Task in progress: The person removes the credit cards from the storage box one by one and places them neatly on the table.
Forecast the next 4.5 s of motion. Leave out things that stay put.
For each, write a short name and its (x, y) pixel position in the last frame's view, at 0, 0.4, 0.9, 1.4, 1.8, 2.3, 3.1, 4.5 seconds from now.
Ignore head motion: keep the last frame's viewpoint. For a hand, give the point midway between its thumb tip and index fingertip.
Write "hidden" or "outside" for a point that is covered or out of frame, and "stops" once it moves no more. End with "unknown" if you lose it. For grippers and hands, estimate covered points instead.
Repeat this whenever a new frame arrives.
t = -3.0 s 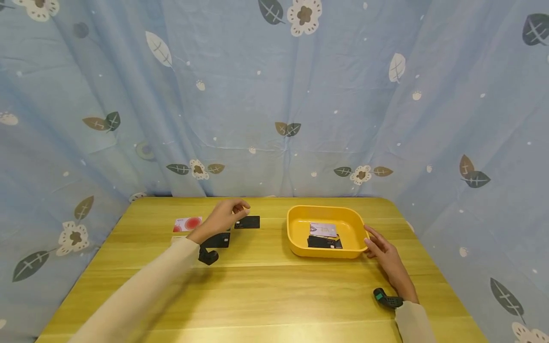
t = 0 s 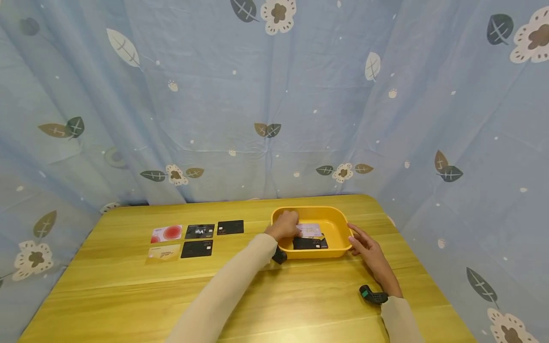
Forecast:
pale lilac card: (309, 230) (310, 233) (313, 232) (315, 230) (316, 228) (316, 227) (312, 224) (292, 226)
left hand: (297, 232) (300, 232) (303, 227) (305, 226) (306, 224) (306, 222) (302, 218) (282, 220)

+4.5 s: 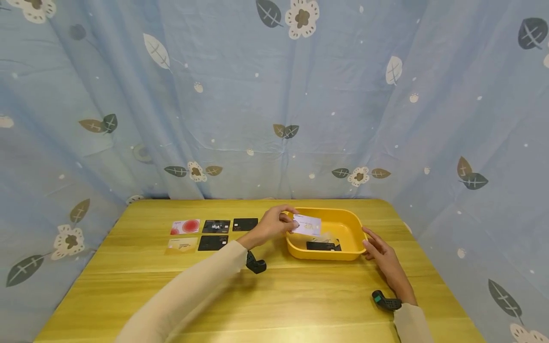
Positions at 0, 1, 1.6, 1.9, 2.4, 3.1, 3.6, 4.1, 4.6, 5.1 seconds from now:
pale lilac card: (306, 226) (282, 227) (263, 233) (255, 236) (246, 241) stops
left hand: (296, 220) (270, 221) (251, 228) (243, 232) (237, 236) (233, 238) (235, 239) (238, 233) (255, 225) (273, 222)

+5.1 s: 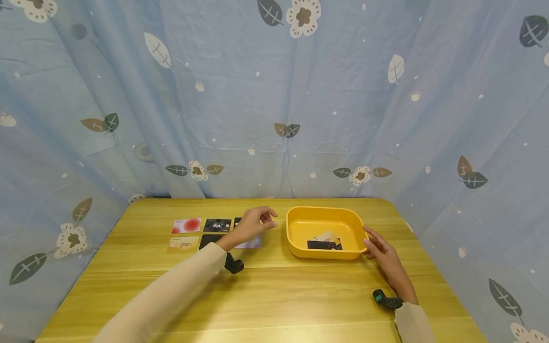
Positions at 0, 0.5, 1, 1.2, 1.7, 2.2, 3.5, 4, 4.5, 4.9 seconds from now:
black chip card: (321, 245) (321, 245) (321, 245) (321, 245) (321, 245) (324, 245) (325, 242) (324, 238) (327, 239) (325, 230)
left hand: (274, 221) (294, 222) (314, 233) (318, 235) (321, 239) (318, 243) (317, 241) (316, 236) (318, 239) (317, 229)

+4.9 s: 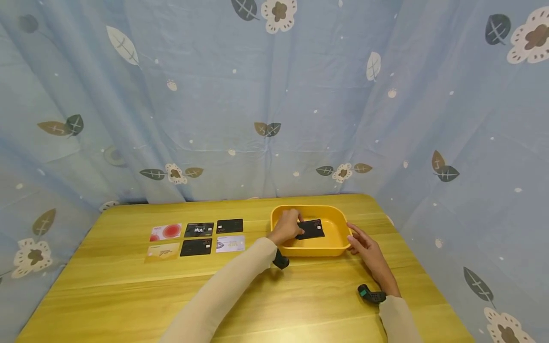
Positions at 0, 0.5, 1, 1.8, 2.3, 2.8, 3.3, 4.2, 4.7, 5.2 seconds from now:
black chip card: (310, 229) (310, 227) (313, 223) (301, 223) (288, 228) (270, 229) (259, 234) (219, 253) (188, 267) (169, 277)
left hand: (302, 228) (307, 221) (305, 219) (292, 218) (278, 222) (261, 222) (250, 226) (210, 243) (181, 256) (163, 265)

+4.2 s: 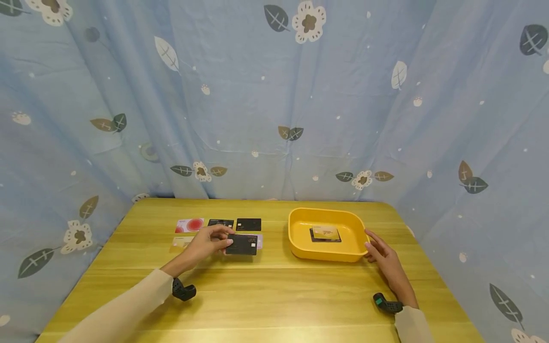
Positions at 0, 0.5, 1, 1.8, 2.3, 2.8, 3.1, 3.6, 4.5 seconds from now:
black chip card: (242, 245) (214, 255) (197, 263) (185, 263) stops
left hand: (230, 238) (203, 248) (186, 255) (175, 257) (172, 257) (175, 248) (184, 239) (213, 226) (255, 215)

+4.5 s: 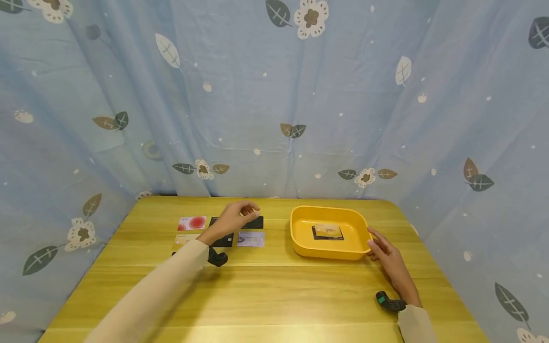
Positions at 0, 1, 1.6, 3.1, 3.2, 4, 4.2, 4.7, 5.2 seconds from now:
left hand: (257, 213) (308, 214) (323, 217) (326, 227) (325, 228) (318, 230) (319, 233) (323, 226) (327, 222)

